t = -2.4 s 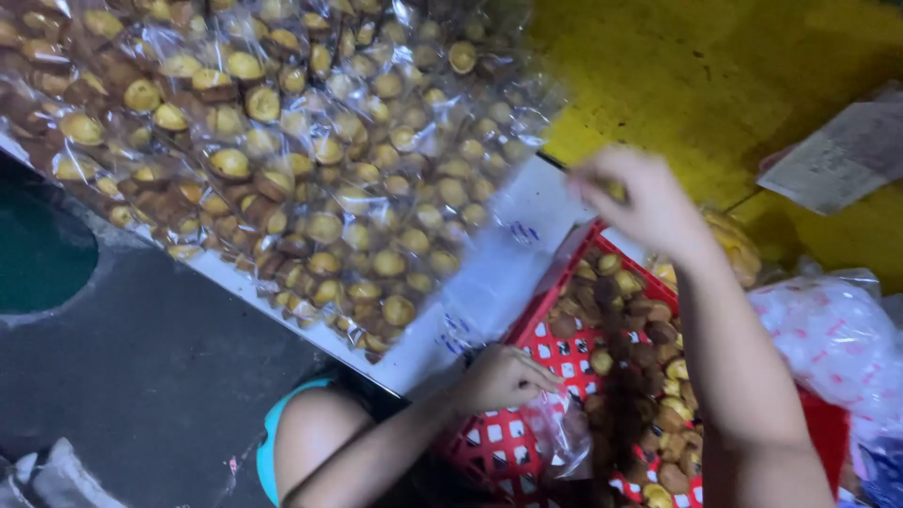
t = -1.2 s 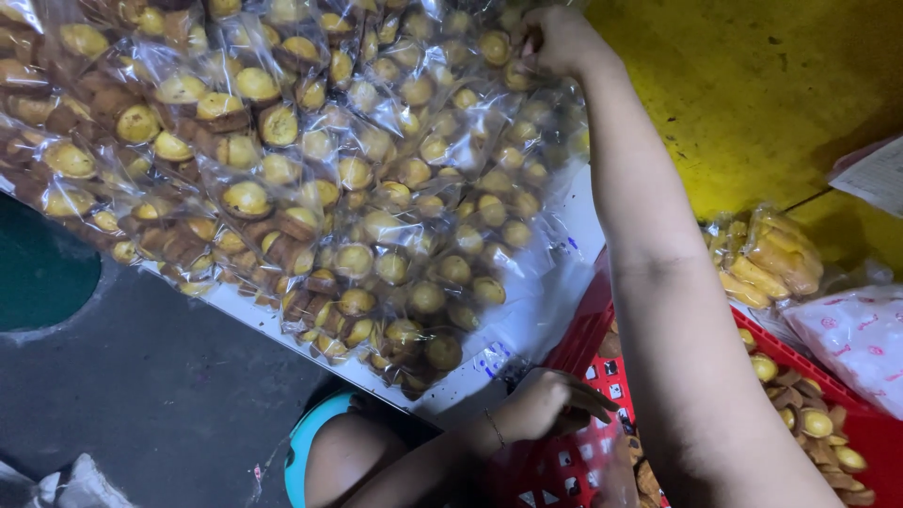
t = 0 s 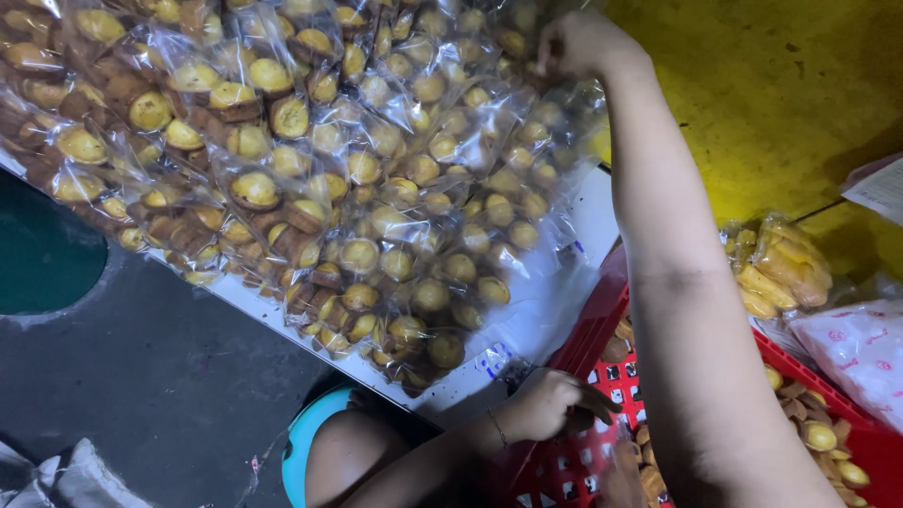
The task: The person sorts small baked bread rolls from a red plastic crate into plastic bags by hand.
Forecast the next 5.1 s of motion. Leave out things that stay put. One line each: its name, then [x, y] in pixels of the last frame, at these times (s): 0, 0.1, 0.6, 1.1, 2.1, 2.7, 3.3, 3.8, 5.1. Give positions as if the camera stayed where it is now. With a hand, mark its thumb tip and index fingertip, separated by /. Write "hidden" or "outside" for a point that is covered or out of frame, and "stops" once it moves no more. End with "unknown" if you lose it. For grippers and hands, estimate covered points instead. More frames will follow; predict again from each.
small clear plastic bag: [615, 468] [613, 470] [600, 460] [622, 485] [633, 490] [638, 496] [632, 496] [631, 492] [590, 487]
handful of small bread rolls: hidden hidden hidden hidden [759, 490] outside outside [791, 505] [623, 480]
left hand: [597, 418]/[616, 416] [590, 412]/[588, 416] [582, 407]/[603, 415] [597, 432]/[615, 440] [602, 442]/[624, 456] [606, 444]/[628, 460] [602, 444]/[622, 458] [597, 441]/[622, 455] [611, 480]/[626, 453]
right hand: [548, 72]/[540, 72] [557, 44]/[558, 53] [692, 220]/[682, 206] [778, 451]/[786, 426] outside/[779, 484] outside outside/[788, 507] outside/[810, 497] outside/[614, 455]

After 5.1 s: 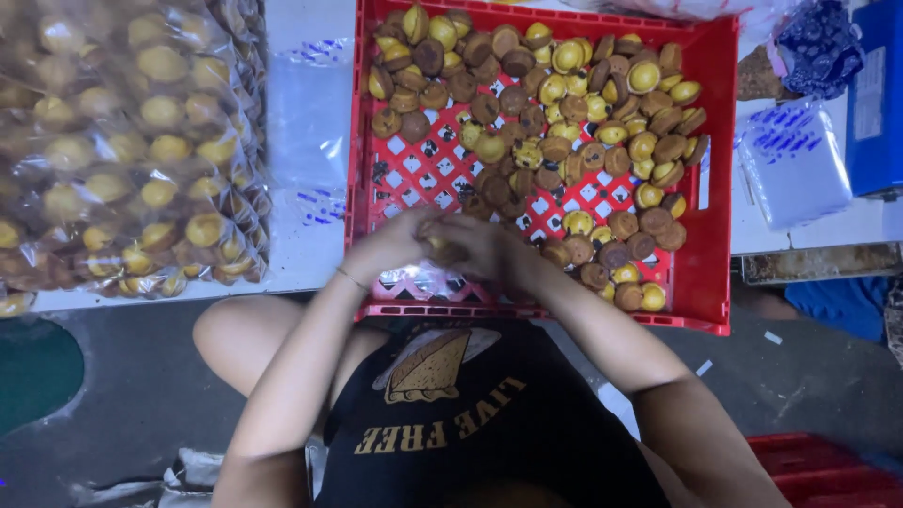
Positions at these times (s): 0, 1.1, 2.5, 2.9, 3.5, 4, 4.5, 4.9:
small clear plastic bag: [423, 268] [435, 263] [419, 265] [400, 249] outside hidden hidden hidden
handful of small bread rolls: [443, 246] hidden [410, 270] [396, 251] outside hidden hidden hidden
small round bread roll: hidden hidden [456, 201] [378, 244] hidden hidden hidden hidden
left hand: [433, 253]/[448, 221] [409, 266]/[429, 218] [378, 298]/[408, 234] [345, 240]/[386, 235] outside outside [341, 144]/[347, 145] [431, 255]/[446, 257]
right hand: [441, 278]/[420, 231] [427, 270]/[418, 250] [463, 236]/[467, 195] [410, 252]/[406, 226] [517, 160]/[524, 139] [529, 191]/[523, 179] [463, 231]/[462, 208] [455, 237]/[452, 245]

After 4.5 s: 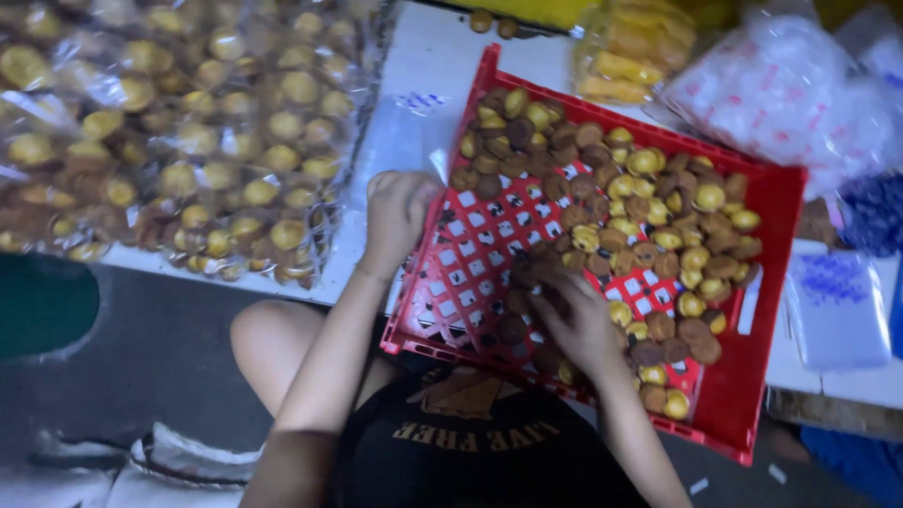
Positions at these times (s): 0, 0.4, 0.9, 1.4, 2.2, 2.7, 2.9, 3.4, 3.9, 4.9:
small clear plastic bag: hidden [504, 335] [493, 309] [481, 301] [480, 302] [483, 305] [483, 305] [497, 334] [506, 299] [496, 306]
handful of small bread rolls: hidden hidden hidden [576, 179] [563, 176] [648, 201] [672, 191] [549, 151] [545, 203] [452, 287]
left hand: [433, 189]/[437, 190] [496, 312]/[507, 317] [438, 308]/[462, 299] [428, 302]/[451, 294] [428, 303]/[450, 298] [431, 302]/[455, 298] [431, 304]/[453, 299] [457, 319]/[483, 312] [487, 286]/[502, 271] [505, 321]/[514, 298]
right hand: [528, 297]/[532, 276] [519, 300]/[512, 307] [597, 253]/[578, 229] [579, 203]/[560, 187] [553, 189]/[568, 165] [635, 221]/[660, 185] [655, 211]/[692, 176] [528, 162]/[556, 141] [533, 234]/[553, 183] [462, 322]/[456, 289]

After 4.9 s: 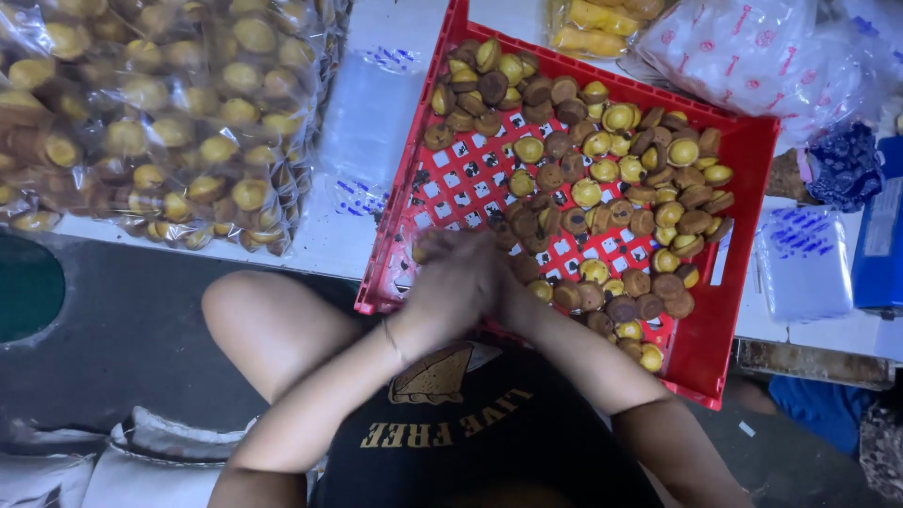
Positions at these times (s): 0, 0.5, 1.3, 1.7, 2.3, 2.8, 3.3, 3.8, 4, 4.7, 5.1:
small clear plastic bag: [472, 268] [465, 271] [474, 267] [457, 249] outside hidden hidden hidden hidden hidden hidden
small clear plastic bag: hidden hidden hidden hidden hidden hidden hidden [491, 272] [443, 258] [459, 261] [460, 258]
handful of small bread rolls: [427, 251] [457, 267] [461, 270] [450, 247] [303, 1] hidden hidden hidden hidden hidden hidden
small round bread roll: hidden [526, 185] [501, 223] hidden hidden hidden hidden hidden hidden hidden hidden
handful of small bread rolls: hidden hidden hidden hidden hidden hidden hidden hidden hidden [582, 64] [535, 88]
left hand: [481, 283]/[490, 260] [431, 296]/[458, 243] [427, 287]/[466, 230] [427, 246]/[460, 225] outside outside [397, 129]/[410, 135] [491, 326]/[497, 327] [401, 260]/[419, 252] [404, 262]/[429, 255] [406, 261]/[432, 253]
right hand: [438, 286]/[432, 253] [521, 186]/[523, 177] [506, 239]/[505, 209] [483, 260]/[473, 221] [576, 199]/[577, 183] [576, 235]/[581, 205] [476, 253]/[488, 194] [496, 232]/[485, 227] [514, 208]/[500, 187] [558, 71]/[596, 51] [530, 111]/[527, 79]

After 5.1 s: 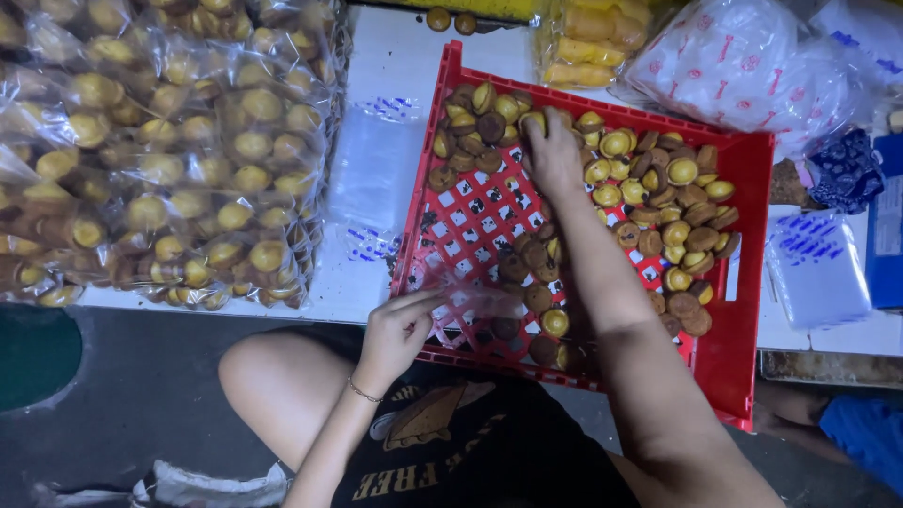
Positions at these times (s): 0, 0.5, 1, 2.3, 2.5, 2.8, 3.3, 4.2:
small clear plastic bag: [477, 302] [479, 306] [466, 324] [490, 297] [495, 322] [509, 302] [508, 302] [230, 32]
handful of small bread rolls: [533, 127] [527, 160] [444, 176] [480, 296] [489, 300] [503, 307] [504, 298] [232, 35]
left hand: [424, 309]/[449, 300] [427, 312]/[450, 304] [424, 315]/[450, 298] [458, 319]/[477, 273] [473, 325]/[498, 276] [479, 324]/[507, 272] [483, 320]/[510, 261] [198, 14]/[200, 10]
right hand: [530, 149]/[525, 120] [522, 183]/[527, 148] [439, 189]/[439, 169] [595, 280]/[605, 250] [489, 327]/[480, 327] [577, 258]/[593, 241] [508, 307]/[513, 271] [572, 258]/[564, 245]

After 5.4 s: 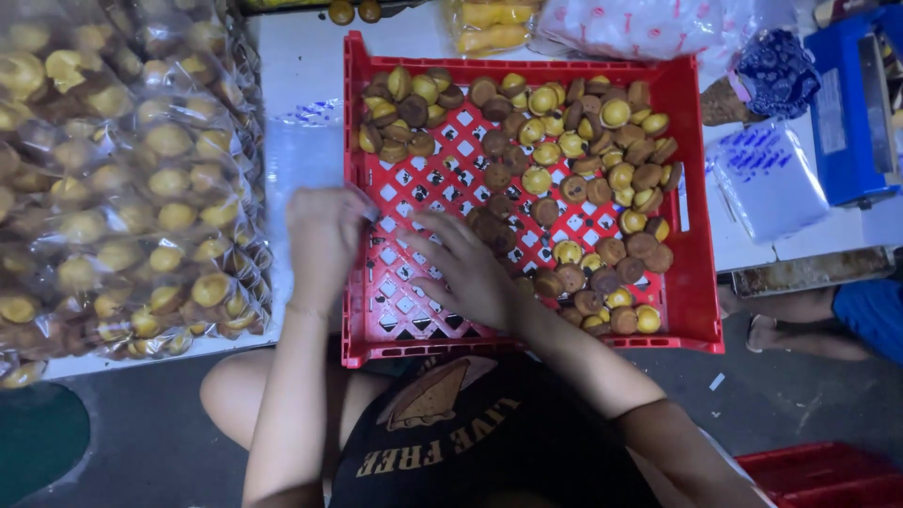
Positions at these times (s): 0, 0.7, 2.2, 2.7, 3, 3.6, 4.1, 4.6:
small clear plastic bag: [370, 219] [434, 289] [432, 271] [460, 312] [435, 299] [435, 310] [426, 290] [430, 279]
handful of small bread rolls: hidden hidden [546, 202] [515, 191] [431, 273] [422, 284] [415, 295] [423, 283]
left hand: [359, 208]/[364, 212] [395, 286]/[404, 282] [376, 287]/[401, 287] [407, 318]/[440, 305] [422, 283]/[434, 238] [411, 318]/[426, 269] [391, 313]/[400, 261] [403, 315]/[412, 262]
right hand: [409, 280]/[397, 235] [485, 284]/[473, 285] [537, 220]/[545, 185] [491, 220]/[520, 166] [429, 305]/[408, 259] [420, 314]/[400, 301] [425, 255]/[418, 254] [494, 204]/[491, 191]

